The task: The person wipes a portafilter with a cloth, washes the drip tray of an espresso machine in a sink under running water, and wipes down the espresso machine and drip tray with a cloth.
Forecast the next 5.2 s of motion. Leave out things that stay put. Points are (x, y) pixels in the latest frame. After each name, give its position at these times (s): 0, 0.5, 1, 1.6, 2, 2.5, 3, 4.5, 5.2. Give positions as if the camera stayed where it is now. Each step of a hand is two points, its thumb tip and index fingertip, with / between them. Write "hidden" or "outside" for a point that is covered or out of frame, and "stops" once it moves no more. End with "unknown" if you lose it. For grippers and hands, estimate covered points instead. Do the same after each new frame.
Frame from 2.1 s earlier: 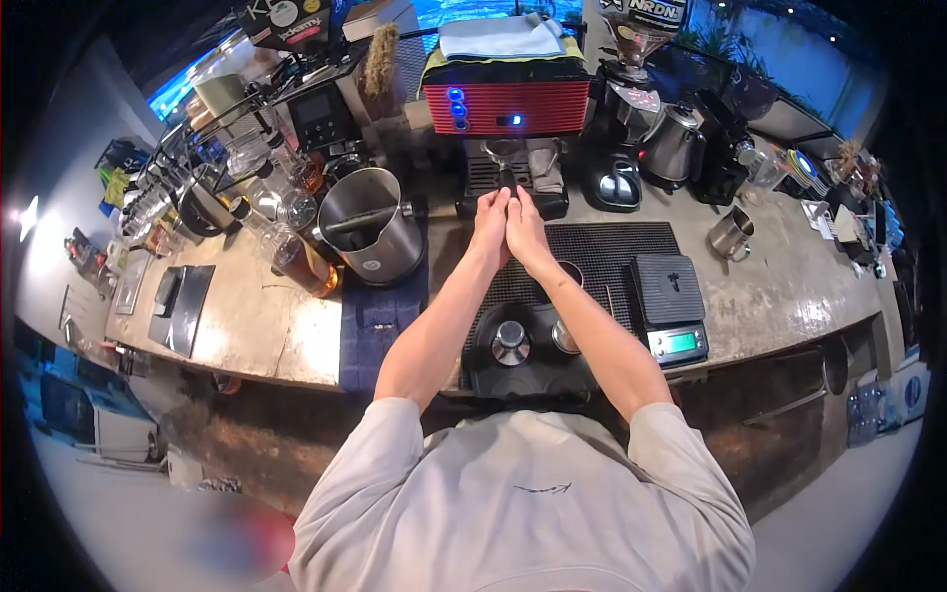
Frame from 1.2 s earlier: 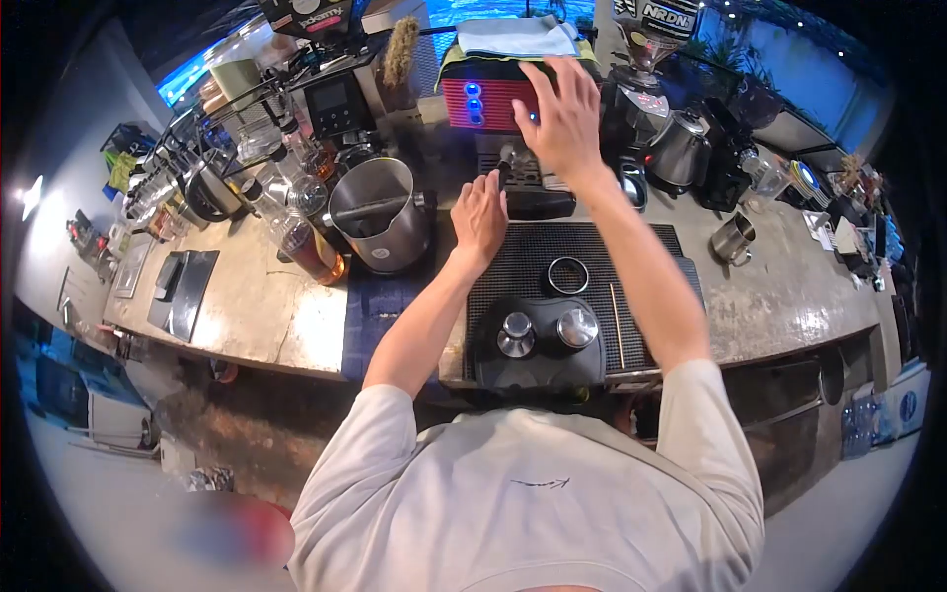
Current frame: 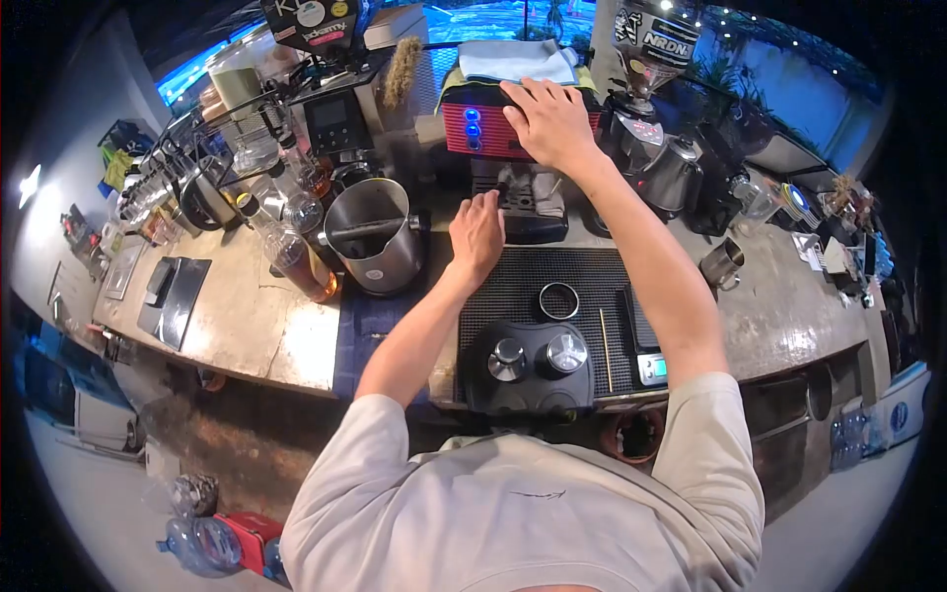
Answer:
portafilter with black handle: (499, 186) (493, 190) (495, 204) (494, 198) (494, 196) (439, 294) (369, 341) (373, 334) (373, 334)
left hand: (491, 212)/(489, 199) (487, 217)/(487, 197) (475, 216)/(479, 210) (476, 213)/(477, 204) (483, 218)/(484, 199) (413, 331)/(413, 317) (364, 374)/(358, 369) (331, 367)/(327, 362) (343, 355)/(342, 349)
right hand: (511, 108)/(509, 82) (491, 122)/(509, 86) (476, 123)/(512, 86) (484, 117)/(512, 87) (488, 115)/(512, 87) (497, 116)/(507, 88) (499, 114)/(505, 85) (561, 218)/(559, 210) (528, 222)/(539, 207)

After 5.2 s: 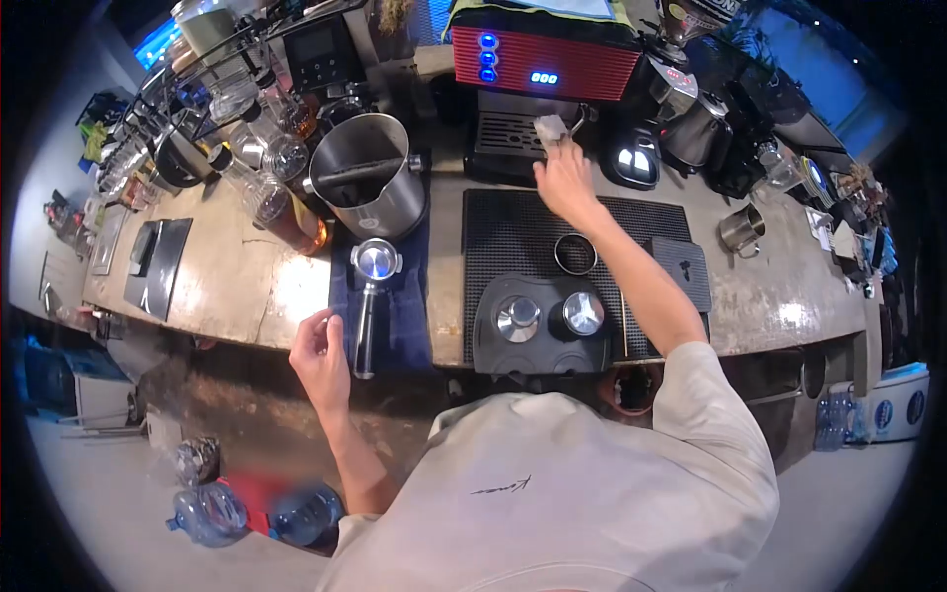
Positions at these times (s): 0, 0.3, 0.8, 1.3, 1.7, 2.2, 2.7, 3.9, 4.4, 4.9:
small beige cloth: (550, 130) (516, 119) (528, 152) (545, 152) (548, 151) (541, 147) (568, 110) (559, 105) (563, 114) (544, 102)
left hand: (336, 322)/(334, 314) (333, 324)/(332, 315) (464, 251)/(473, 239) (497, 157)/(503, 173) (515, 157)/(528, 162) (516, 166)/(526, 171) (428, 224)/(436, 214) (358, 288)/(362, 275) (370, 287)/(374, 275) (389, 281)/(396, 269)
right hand: (543, 164)/(555, 148) (492, 153)/(513, 133) (536, 186)/(530, 158) (576, 165)/(595, 156) (572, 171)/(585, 151) (560, 165)/(559, 155) (542, 108)/(536, 113) (566, 101)/(556, 94) (584, 112)/(566, 96) (566, 97)/(548, 80)

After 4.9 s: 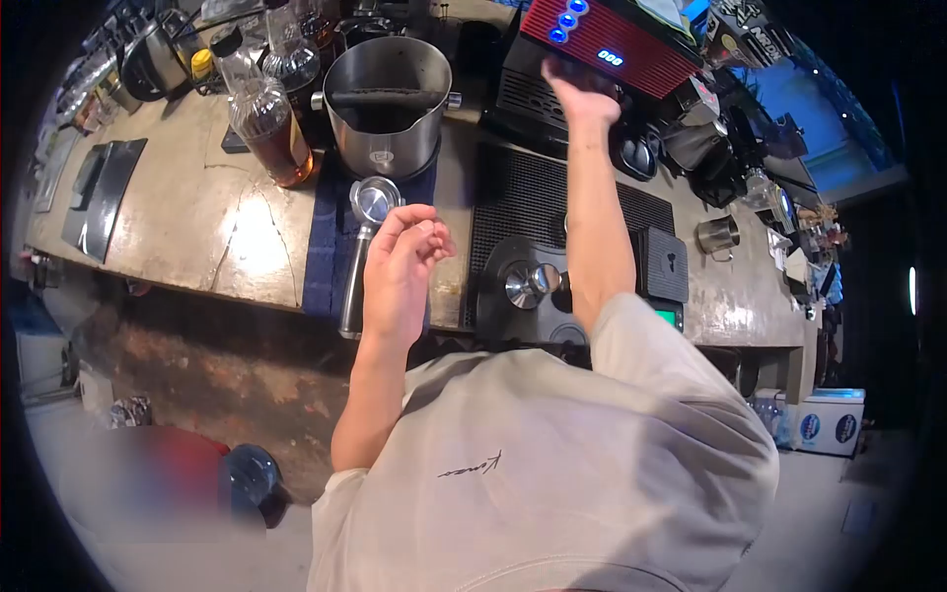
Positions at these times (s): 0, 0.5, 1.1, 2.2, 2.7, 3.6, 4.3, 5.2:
small beige cloth: (580, 77) (591, 125) (611, 138) (598, 90) (599, 124) (641, 173) (622, 158) (596, 125)
left hand: (427, 227)/(434, 213) (511, 141)/(513, 145) (533, 118)/(529, 125) (478, 133)/(487, 134) (547, 93)/(570, 30) (540, 88)/(564, 28) (529, 104)/(511, 74) (526, 138)/(530, 147)
right hand: (605, 80)/(596, 59) (601, 135)/(595, 121) (619, 149)/(615, 132) (628, 85)/(618, 66) (625, 120)/(612, 116) (651, 179)/(635, 168) (625, 164)/(617, 152) (598, 132)/(607, 128)

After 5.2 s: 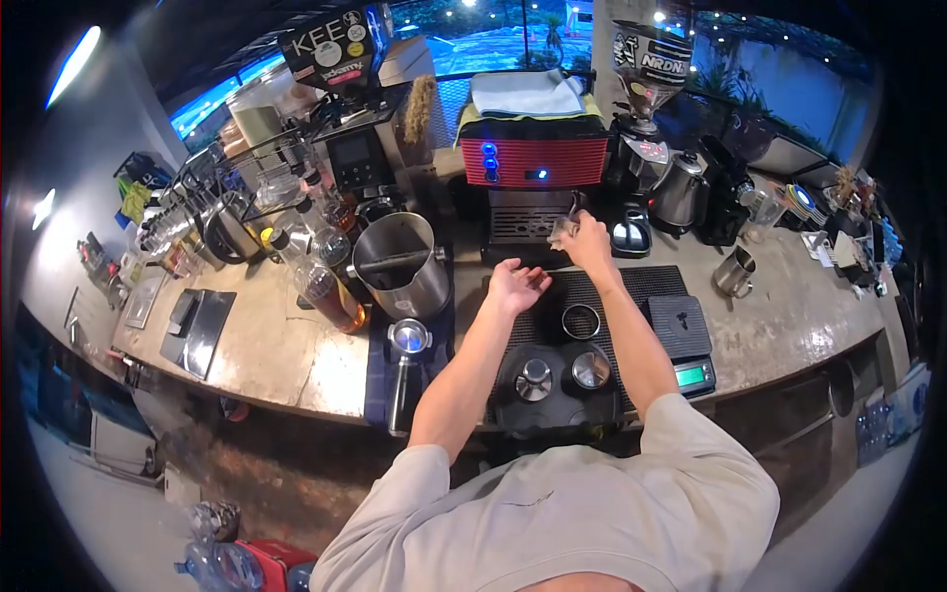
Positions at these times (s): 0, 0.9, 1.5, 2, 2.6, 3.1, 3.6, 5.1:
small beige cloth: (564, 229) (528, 231) stops
left hand: (516, 261)/(528, 266) (507, 255)/(518, 265) (497, 249)/(499, 251) (494, 263)/(499, 263) (499, 219)/(491, 174) (491, 213)/(473, 164) (492, 255)/(482, 255) (506, 263)/(493, 254)
right hand: (567, 235)/(576, 227) (562, 254)/(564, 244) (525, 178)/(553, 136) (517, 178)/(544, 123) (612, 197)/(632, 165) (619, 222)/(635, 193) (582, 260)/(573, 257) (560, 263)/(567, 256)

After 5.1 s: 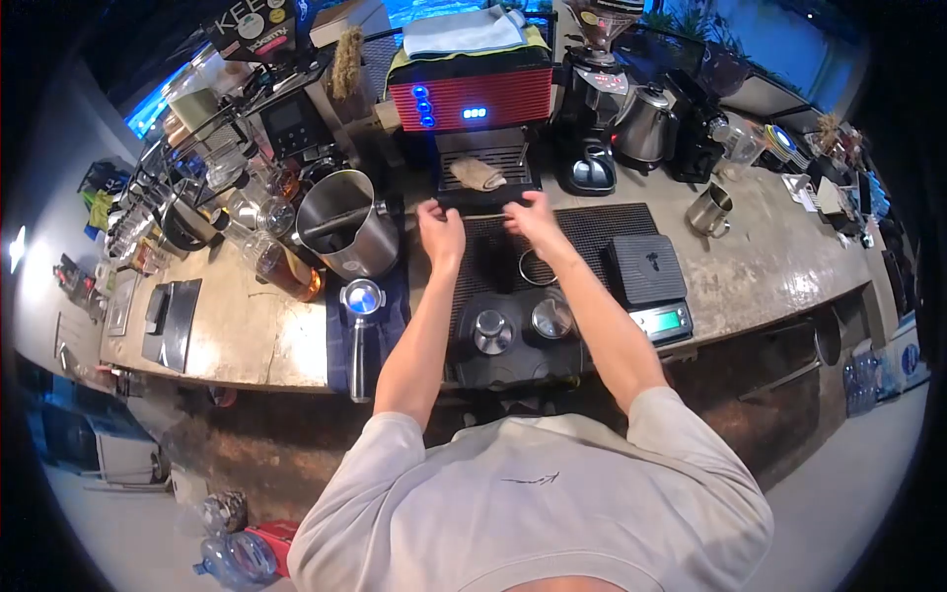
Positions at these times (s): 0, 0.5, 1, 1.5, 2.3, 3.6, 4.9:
small beige cloth: (476, 175) (476, 175) (476, 175) (476, 175) (475, 191) (474, 204) (389, 493)
black drip tray with metal grate: (485, 178) (484, 175) (485, 178) (483, 187) (483, 198) (483, 207) (402, 478)
left hand: (456, 210)/(443, 202) (453, 197)/(458, 207) (453, 198)/(458, 209) (454, 211)/(453, 220) (441, 209)/(441, 220) (440, 228)/(436, 226) (359, 491)/(349, 466)
right hand: (514, 206)/(522, 197) (495, 196)/(493, 201) (497, 201)/(495, 206) (498, 210)/(495, 217) (539, 203)/(541, 201) (542, 213)/(543, 212) (500, 427)/(499, 425)

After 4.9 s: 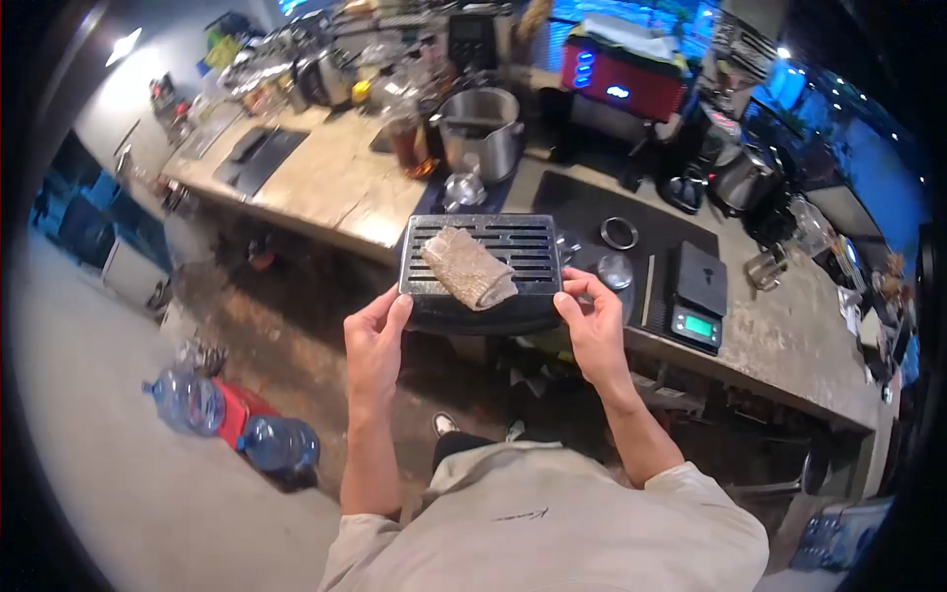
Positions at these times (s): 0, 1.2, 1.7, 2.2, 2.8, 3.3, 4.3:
small beige cloth: (468, 268) (156, 343) (127, 291) (114, 263) (110, 238) (119, 208) (159, 167)
black drip tray with metal grate: (481, 268) (160, 339) (129, 288) (116, 261) (112, 236) (120, 206) (163, 170)
left hand: (407, 300)/(407, 280) (155, 370)/(154, 369) (124, 312)/(124, 312) (111, 280)/(112, 280) (107, 251)/(107, 251) (114, 217)/(115, 217) (159, 174)/(160, 174)
right hand: (559, 300)/(558, 299) (175, 320)/(179, 321) (139, 269)/(142, 270) (125, 245)/(126, 246) (120, 223)/(121, 225) (126, 200)/(127, 201) (159, 168)/(161, 166)

